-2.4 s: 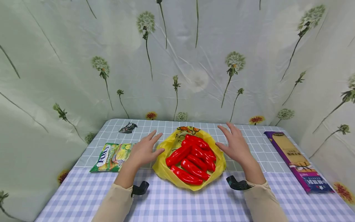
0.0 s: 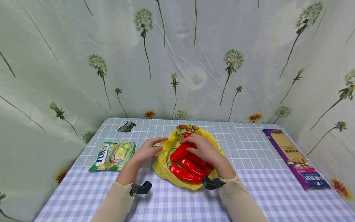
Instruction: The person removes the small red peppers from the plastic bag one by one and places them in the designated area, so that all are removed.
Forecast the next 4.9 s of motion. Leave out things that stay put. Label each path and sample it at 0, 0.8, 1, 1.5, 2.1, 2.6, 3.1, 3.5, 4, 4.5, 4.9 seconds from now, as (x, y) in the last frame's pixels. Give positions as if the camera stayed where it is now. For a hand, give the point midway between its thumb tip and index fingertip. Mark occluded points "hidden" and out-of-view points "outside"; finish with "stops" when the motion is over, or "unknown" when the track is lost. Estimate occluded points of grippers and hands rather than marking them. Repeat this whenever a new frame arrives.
small red pepper: (181, 152) (194, 139) (202, 133) (216, 125) (227, 127) (231, 132) (226, 136) stops
right hand: (182, 148) (199, 135) (205, 131) (222, 126) (232, 130) (235, 136) (229, 141) (227, 145) (228, 144) (227, 137) (223, 133)

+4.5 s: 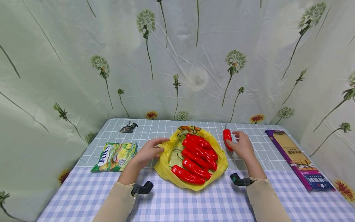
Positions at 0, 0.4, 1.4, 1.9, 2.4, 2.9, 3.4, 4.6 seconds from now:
small red pepper: (194, 148) (194, 148) (194, 148) (192, 147) (193, 148) (192, 148) (196, 147) (213, 128)
right hand: (229, 138) (225, 133) (196, 139) (191, 146) (191, 150) (191, 151) (196, 148) (215, 129)

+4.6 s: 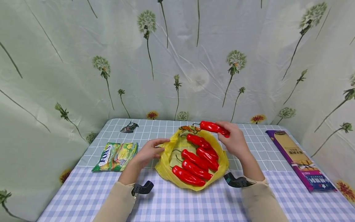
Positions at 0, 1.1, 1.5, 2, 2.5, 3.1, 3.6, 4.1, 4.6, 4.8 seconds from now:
small red pepper: (214, 128) (238, 128) (245, 130) (246, 133) (240, 137) (236, 140) stops
right hand: (216, 129) (241, 127) (249, 128) (249, 133) (243, 140) (239, 141) (238, 136) (229, 133) (217, 135) (213, 137)

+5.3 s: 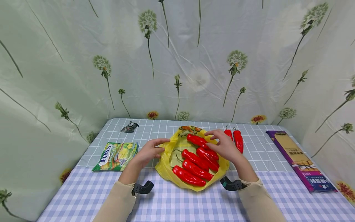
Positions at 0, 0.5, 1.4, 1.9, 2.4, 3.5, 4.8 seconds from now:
small red pepper: (195, 158) (195, 158) (191, 157) (191, 158) (192, 154) (208, 138) (228, 129)
right hand: (205, 142) (198, 146) (187, 157) (187, 160) (190, 155) (203, 144) (228, 128)

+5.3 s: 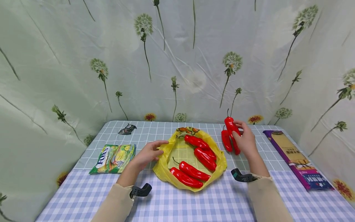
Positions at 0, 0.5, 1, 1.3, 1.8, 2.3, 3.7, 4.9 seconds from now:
small red pepper: (232, 127) (240, 130) (245, 135) (245, 138) (244, 139) (244, 140) (245, 142) (245, 142)
right hand: (233, 127) (242, 129) (247, 135) (248, 137) (247, 139) (246, 139) (220, 132) (191, 156)

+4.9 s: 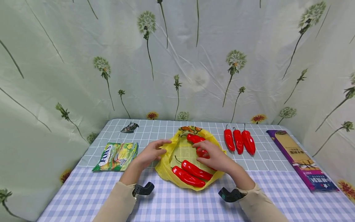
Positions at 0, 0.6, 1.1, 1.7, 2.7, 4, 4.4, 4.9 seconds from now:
small red pepper: (196, 170) (196, 170) (193, 169) (192, 168) (193, 165) (203, 147) (210, 144) (218, 138)
right hand: (193, 155) (188, 165) (188, 169) (188, 169) (189, 164) (200, 144) (206, 138) (216, 131)

